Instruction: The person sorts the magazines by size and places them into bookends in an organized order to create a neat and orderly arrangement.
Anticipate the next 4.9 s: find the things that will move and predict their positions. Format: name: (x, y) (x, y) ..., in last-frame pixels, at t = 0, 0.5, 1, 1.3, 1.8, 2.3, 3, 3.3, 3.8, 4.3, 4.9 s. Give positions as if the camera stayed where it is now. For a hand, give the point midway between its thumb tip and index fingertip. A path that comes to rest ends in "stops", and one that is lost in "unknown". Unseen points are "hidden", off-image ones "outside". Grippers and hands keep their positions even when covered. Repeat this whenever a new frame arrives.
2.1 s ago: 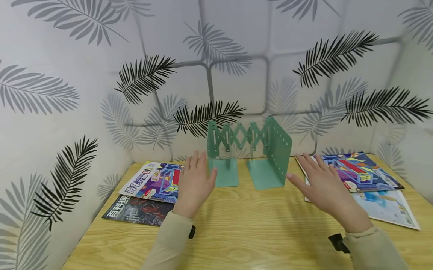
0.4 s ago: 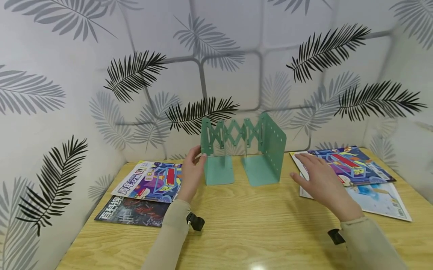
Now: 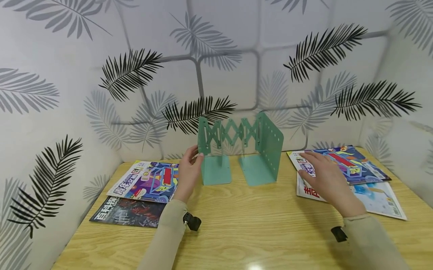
right hand: (295, 161) (307, 166) (315, 170) (316, 172) (319, 177) (318, 176) (317, 176) (318, 176) (319, 177) (318, 173) (320, 171)

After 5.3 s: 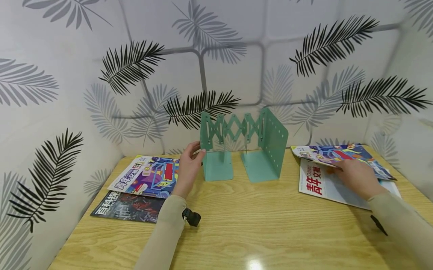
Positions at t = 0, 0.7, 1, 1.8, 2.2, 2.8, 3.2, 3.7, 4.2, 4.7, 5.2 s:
colorful purple magazine with yellow back cover: (341, 157) (334, 156) (329, 153) (327, 139) (328, 134) (334, 138) (336, 138) (339, 139) (338, 141) (337, 143) (337, 148)
right hand: (325, 168) (323, 164) (325, 161) (331, 154) (336, 155) (336, 144) (337, 144) (340, 143) (340, 146) (340, 150) (340, 158)

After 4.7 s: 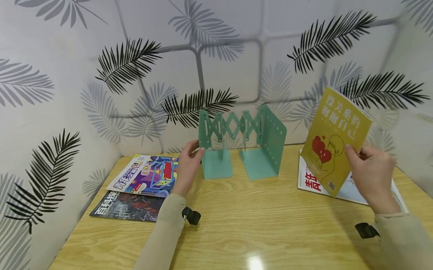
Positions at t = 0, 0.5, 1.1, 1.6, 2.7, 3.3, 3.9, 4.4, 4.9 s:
colorful purple magazine with yellow back cover: (336, 140) (335, 144) (335, 152) (330, 161) (300, 160) (289, 151) (284, 145) (276, 141) (270, 139)
right hand: (338, 147) (338, 154) (338, 162) (336, 172) (306, 168) (295, 158) (289, 151) (281, 146) (275, 143)

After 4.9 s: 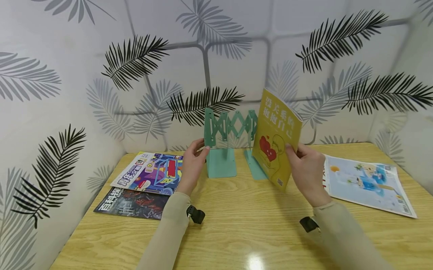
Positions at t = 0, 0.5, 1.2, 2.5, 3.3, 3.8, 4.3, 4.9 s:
colorful purple magazine with yellow back cover: (276, 139) (273, 137) (265, 134) (258, 132) (258, 132) stops
right hand: (282, 143) (278, 140) (269, 139) (256, 139) (255, 138) (253, 139) (253, 137) (258, 140)

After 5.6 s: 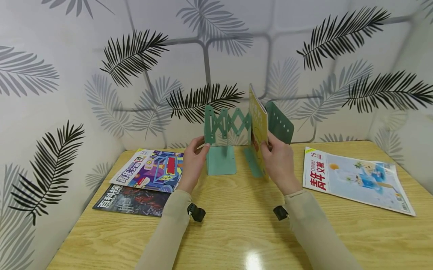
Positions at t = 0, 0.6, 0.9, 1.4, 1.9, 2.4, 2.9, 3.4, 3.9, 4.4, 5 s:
right hand: (259, 136) (255, 135) (253, 137) (260, 139) (267, 146) (281, 151) (290, 156) (303, 163) (313, 169) (319, 174) (323, 185)

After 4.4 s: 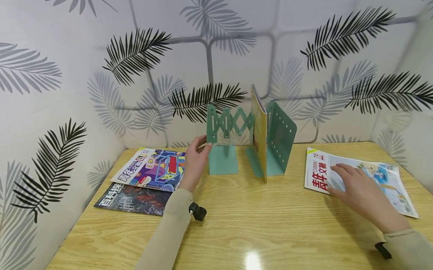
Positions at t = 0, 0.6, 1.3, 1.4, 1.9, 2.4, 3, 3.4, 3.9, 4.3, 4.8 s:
white and light blue magazine with red title: (359, 180) (359, 180) (359, 180) (359, 180) (360, 178) (360, 177) (362, 176) (363, 178) (363, 177) (360, 176) (348, 166)
right hand: (321, 175) (325, 186) (324, 183) (323, 182) (324, 181) (330, 181) (333, 180) (335, 181) (336, 178) (335, 173) (340, 170)

